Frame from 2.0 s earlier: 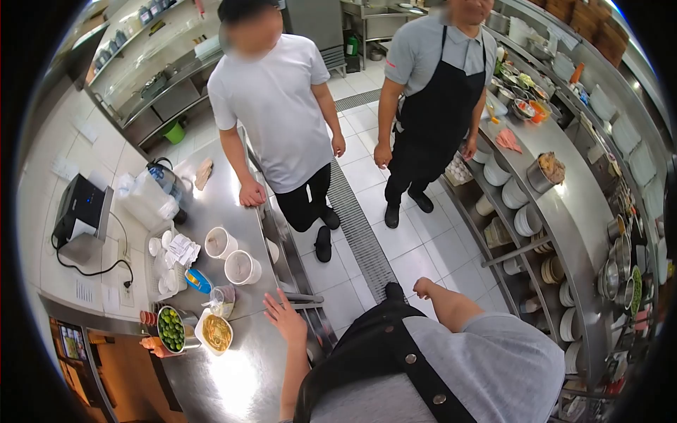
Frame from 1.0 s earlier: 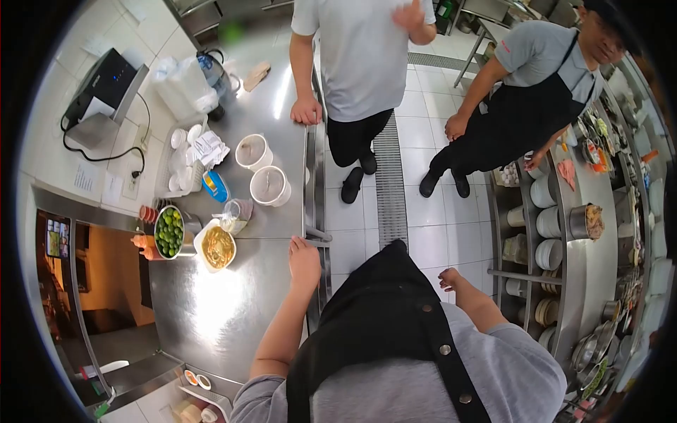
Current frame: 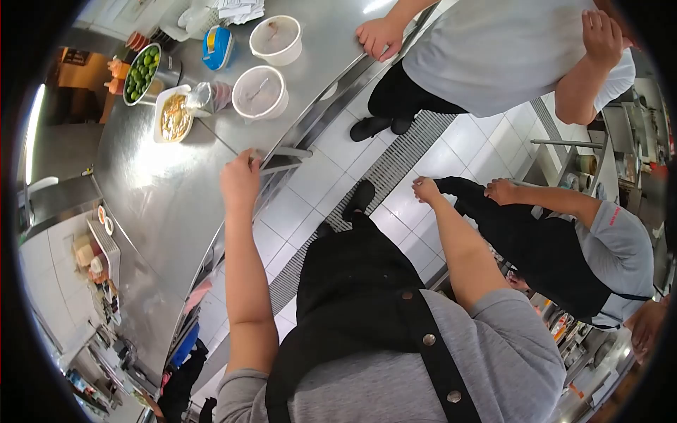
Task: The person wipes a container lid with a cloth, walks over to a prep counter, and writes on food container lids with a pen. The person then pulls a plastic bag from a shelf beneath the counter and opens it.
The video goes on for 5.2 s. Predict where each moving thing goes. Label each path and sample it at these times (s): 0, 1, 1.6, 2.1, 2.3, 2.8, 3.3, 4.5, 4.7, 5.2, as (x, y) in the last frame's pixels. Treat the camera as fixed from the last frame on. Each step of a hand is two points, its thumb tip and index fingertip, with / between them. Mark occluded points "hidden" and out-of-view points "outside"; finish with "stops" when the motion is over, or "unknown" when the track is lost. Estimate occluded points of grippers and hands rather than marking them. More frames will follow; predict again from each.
left hand: (258, 159)/(253, 153) (190, 226)/(180, 224) (189, 226)/(180, 222) (189, 229)/(186, 223) (220, 217)/(199, 208) (218, 211)/(209, 192) (212, 209)/(207, 194) (210, 205)/(203, 195) stops
right hand: (412, 187)/(412, 183) (372, 245)/(371, 240) (392, 248)/(395, 248) (353, 180)/(356, 183) (354, 124)/(333, 126) (340, 129)/(340, 133) (357, 86)/(354, 91) (372, 79)/(376, 69) (375, 80)/(380, 73) (385, 69)/(391, 70)

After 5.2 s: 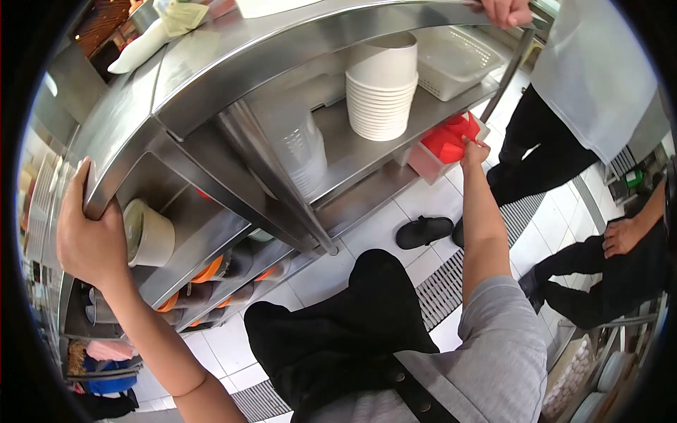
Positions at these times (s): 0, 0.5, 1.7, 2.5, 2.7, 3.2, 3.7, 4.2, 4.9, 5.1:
red plastic bag: (451, 137) (462, 142) (449, 148) (112, 210) (121, 219) (149, 216) (143, 210) (153, 216) (104, 231) (70, 201)
left hand: (97, 195)/(83, 160) (95, 195)/(82, 159) (120, 190)/(78, 153) unknown
right hand: (466, 136)/(473, 138) (480, 148)/(490, 142) (449, 150)/(444, 144) (456, 153)/(483, 135) (452, 150)/(462, 138) (421, 143)/(421, 145) (449, 134)/(450, 152) (412, 198)/(413, 207) (402, 306)/(403, 295) (422, 406)/(415, 380)

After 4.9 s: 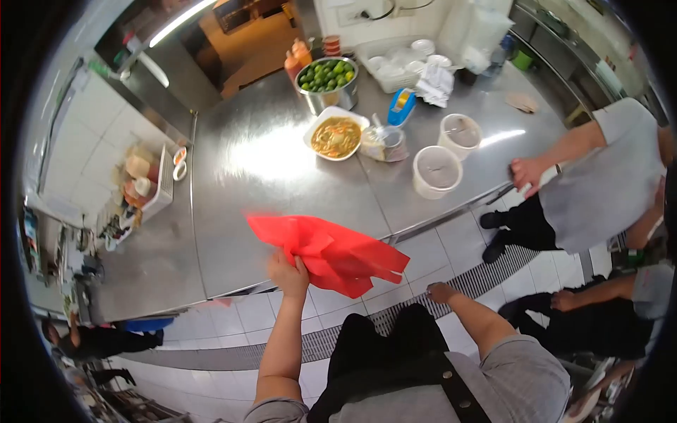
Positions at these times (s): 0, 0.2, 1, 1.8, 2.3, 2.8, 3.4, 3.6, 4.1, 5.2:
red plastic bag: (328, 252) (321, 243) (305, 252) (291, 220) (302, 224) (300, 218) (287, 209) (281, 209) (289, 216) (291, 222)
left hand: (294, 256)/(285, 244) (288, 249)/(288, 241) (244, 205)/(261, 186) (266, 192)/(249, 162) (302, 268)/(305, 233) (302, 265)/(301, 226) (303, 251)/(301, 260) (295, 251)/(293, 260) (298, 264)/(295, 269) (252, 189)/(277, 192)
right hand: (426, 296)/(428, 290) (429, 336)/(428, 325) (395, 274)/(348, 268) (306, 271)/(309, 268) (307, 300)/(320, 302) (314, 294)/(328, 292) (303, 258)/(321, 247) (292, 263)/(314, 254) (306, 271)/(320, 270) (320, 295)/(336, 274)

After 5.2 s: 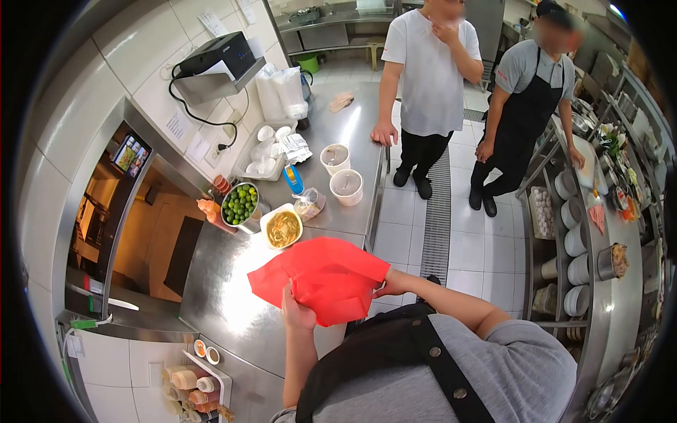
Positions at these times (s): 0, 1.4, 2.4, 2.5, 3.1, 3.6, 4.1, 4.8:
red plastic bag: (320, 279) (331, 285) (349, 289) (343, 292) (372, 270) (350, 264) (341, 285) (354, 287)
left hand: (289, 281)/(300, 271) (318, 281)/(324, 275) (340, 284)/(341, 278) (329, 288)/(329, 282) (304, 276)/(292, 264) (302, 287)/(317, 269) (285, 299)/(307, 275) (307, 301)/(324, 272)
right hand: (375, 296)/(367, 279) (374, 303)/(367, 293) (361, 285)/(350, 259) (360, 283)/(355, 263) (413, 285)/(362, 258) (396, 232)/(396, 220) (385, 279)/(377, 270) (367, 288)/(354, 272)

